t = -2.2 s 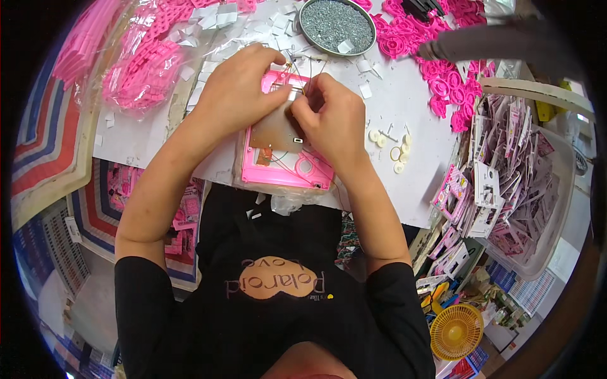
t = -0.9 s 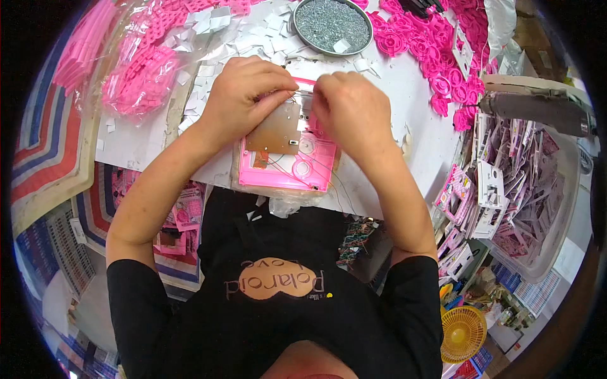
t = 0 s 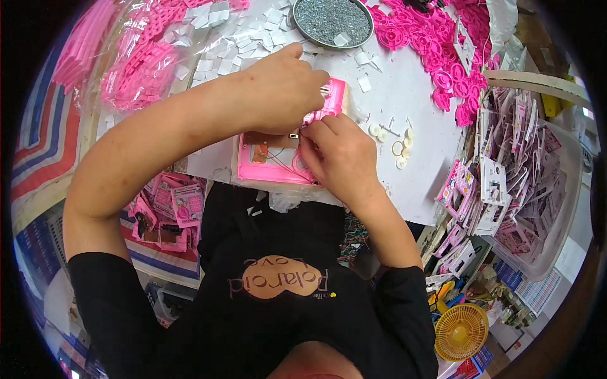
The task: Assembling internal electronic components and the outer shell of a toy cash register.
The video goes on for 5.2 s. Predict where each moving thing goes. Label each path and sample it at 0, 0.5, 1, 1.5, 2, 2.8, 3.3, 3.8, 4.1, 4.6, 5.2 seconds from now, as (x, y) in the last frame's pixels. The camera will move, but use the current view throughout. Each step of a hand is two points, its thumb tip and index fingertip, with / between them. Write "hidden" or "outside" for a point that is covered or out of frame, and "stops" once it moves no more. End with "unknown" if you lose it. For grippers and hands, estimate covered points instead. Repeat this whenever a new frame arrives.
black plastic feeder mechanism: hidden hidden hidden hidden hidden hidden hidden hidden hidden outside (326, 39)
left hand: (298, 111)/(295, 108) (289, 106)/(296, 95) (294, 120)/(304, 113) (300, 98)/(295, 92) (299, 95)/(295, 92) (311, 97)/(320, 88) (270, 36)/(264, 34) (284, 81)/(284, 70) (280, 89)/(282, 80) (270, 101)/(271, 94) (256, 89)/(257, 84)
right hand: (307, 143)/(311, 138) (312, 135)/(316, 130) (315, 132)/(317, 124) (316, 113)/(317, 106) (317, 130)/(308, 115) (312, 128)/(306, 102) (313, 136)/(304, 111) (298, 89)/(301, 79) (301, 95)/(302, 77) outside (359, 44)/(350, 37)

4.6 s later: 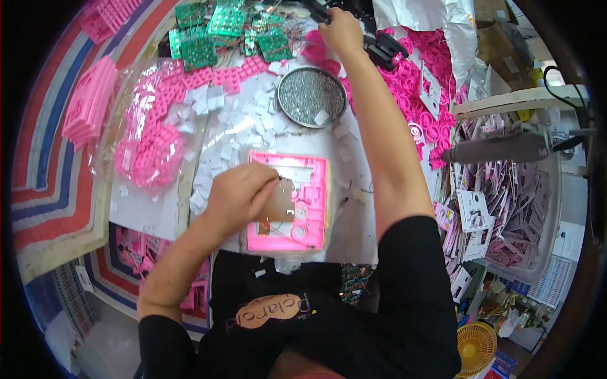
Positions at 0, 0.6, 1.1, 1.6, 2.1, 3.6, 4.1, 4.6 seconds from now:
black plastic feeder mechanism: (318, 11) (315, 129) (294, 174) (284, 189) (282, 194) (291, 192) (278, 193) (275, 193)
left hand: (273, 183)/(272, 177) (260, 172)/(261, 167) (262, 182)/(264, 174) (269, 186)/(270, 179) (268, 198)/(272, 187) (281, 182)/(271, 179) (265, 184)/(267, 180) (261, 181)/(261, 174)
right hand: (321, 23)/(328, 11) (341, 133)/(334, 124) (320, 196)/(323, 161) (313, 190)/(311, 175) (297, 203)/(290, 188) (309, 202)/(302, 176) (289, 203)/(290, 176) (281, 186)/(286, 172)

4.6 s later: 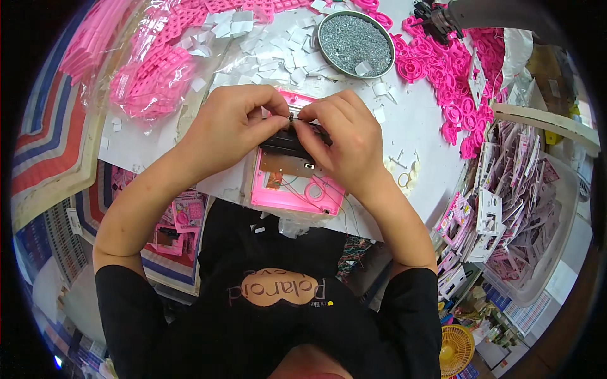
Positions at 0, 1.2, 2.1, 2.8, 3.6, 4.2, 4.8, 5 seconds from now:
black plastic feeder mechanism: (289, 140) (286, 148) (282, 153) (300, 150) (300, 150) (300, 150) (293, 153) (292, 153)
gray electric screwdriver: (493, 13) (493, 13) (493, 13) (535, 140) (518, 141) (454, 277) (435, 206) (428, 199)
left hand: (275, 124)/(276, 116) (286, 129)/(279, 121) (282, 132)/(280, 122) (350, 43)/(348, 44) (379, 83)/(377, 74) (293, 187)/(297, 176) (285, 169)/(282, 139) (285, 172)/(283, 143)
right hand: (298, 132)/(308, 116) (303, 162)/(295, 134) (304, 166)/(295, 134) (531, 129)/(531, 103) (476, 110)/(485, 77) (388, 270)/(415, 210) (323, 171)/(360, 131) (315, 172)/(351, 138)

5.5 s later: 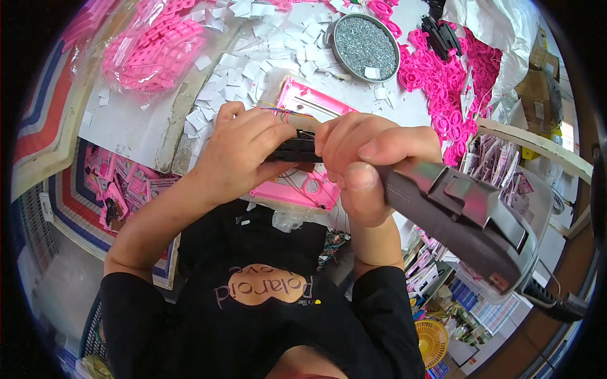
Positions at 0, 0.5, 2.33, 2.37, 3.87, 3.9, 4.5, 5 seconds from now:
pink toy panel with circuit board: (303, 161) (303, 161) (303, 161) (303, 161) (303, 161) (303, 161) (227, 170) hidden
black plastic feeder mechanism: (296, 150) (309, 148) hidden hidden (326, 112) (327, 112) (201, 124) hidden
gray electric screwdriver: (446, 210) (476, 154) (508, 137) (508, 133) (471, 129) (472, 131) (510, 127) (510, 127)
left hand: (284, 167)/(288, 137) (285, 166)/(294, 136) (385, 52)/(384, 48) (394, 49)/(393, 45) (303, 122)/(315, 98) (303, 122)/(315, 98) (180, 144)/(189, 86) (251, 203)/(257, 163)
right hand: (334, 170)/(366, 149) (338, 202)/(374, 74) (484, 106)/(494, 93) (484, 106)/(494, 94) (385, 88)/(402, 83) (380, 88)/(397, 84) (417, 77)/(430, 74) (331, 171)/(336, 142)

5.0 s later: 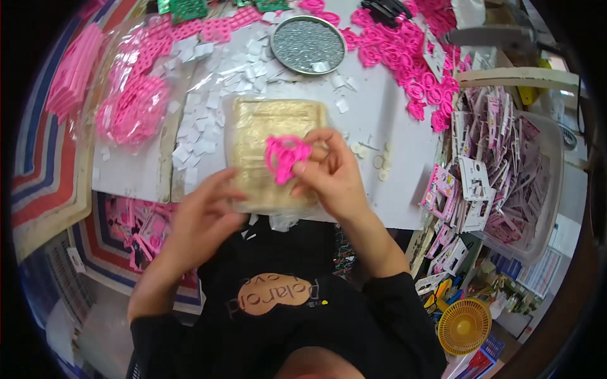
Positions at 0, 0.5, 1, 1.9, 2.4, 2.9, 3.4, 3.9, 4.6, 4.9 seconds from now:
pink toy panel with keypad grid: hidden hidden hidden (89, 131) (268, 94) (256, 104) (250, 118) (251, 120) (251, 133) (240, 137)
Hello Kitty printed faceplate: (476, 192) (476, 192) (476, 192) (479, 190) (385, 126) (251, 144) (227, 138) (228, 136) (236, 150) (232, 156)
left hand: (238, 212)/(237, 177) (285, 191)/(283, 159) (144, 8)/outside (100, 142)/(125, 109) (204, 168)/(219, 95) (192, 131)/(193, 106) (232, 141)/(154, 95) (244, 148)/(171, 94) (245, 152)/(193, 99) (188, 116)/(163, 86)
right hand: (297, 166)/(298, 139) (305, 155)/(311, 153) (327, 161)/(335, 145) (460, 179)/(469, 171) (421, 167)/(410, 135) (289, 160)/(282, 123) (259, 184)/(275, 133) (253, 187)/(267, 129) (263, 211)/(263, 134) (269, 194)/(254, 135)

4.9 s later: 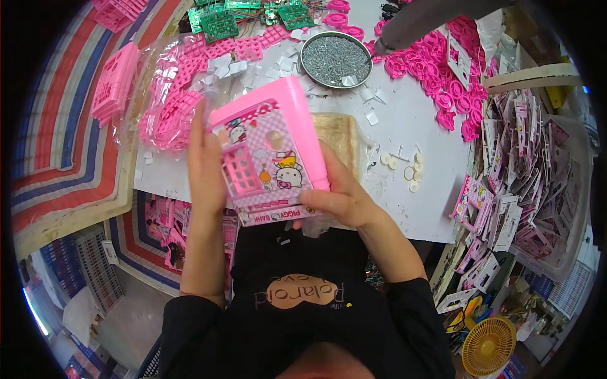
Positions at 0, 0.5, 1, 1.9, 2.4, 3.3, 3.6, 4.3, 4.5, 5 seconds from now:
gray electric screwdriver: (427, 17) (427, 17) (427, 17) (427, 17) (427, 17) (427, 17) (427, 17) (427, 17) (427, 17) (448, 168)
pink toy panel with keypad grid: (272, 147) (286, 129) (292, 126) (316, 164) (311, 159) stops
Hello Kitty printed faceplate: (263, 163) (269, 141) (274, 141) hidden hidden hidden hidden hidden hidden hidden
left hand: (224, 127)/(201, 100) (200, 112)/(228, 105) (210, 134)/(245, 140) (265, 206)/(281, 185) (294, 215)/(306, 179) (300, 215)/(309, 182) (300, 216)/(311, 183) (325, 58)/(319, 59) (342, 63)/(331, 65) (326, 184)/(326, 178)
right hand: (298, 199)/(286, 145) (319, 188)/(319, 147) (318, 185)/(321, 146) (342, 171)/(333, 138) (391, 158)/(395, 142) (333, 169)/(337, 161) (330, 166)/(334, 159) (376, 149)/(388, 132) (527, 88)/(540, 82) (387, 175)/(392, 134)

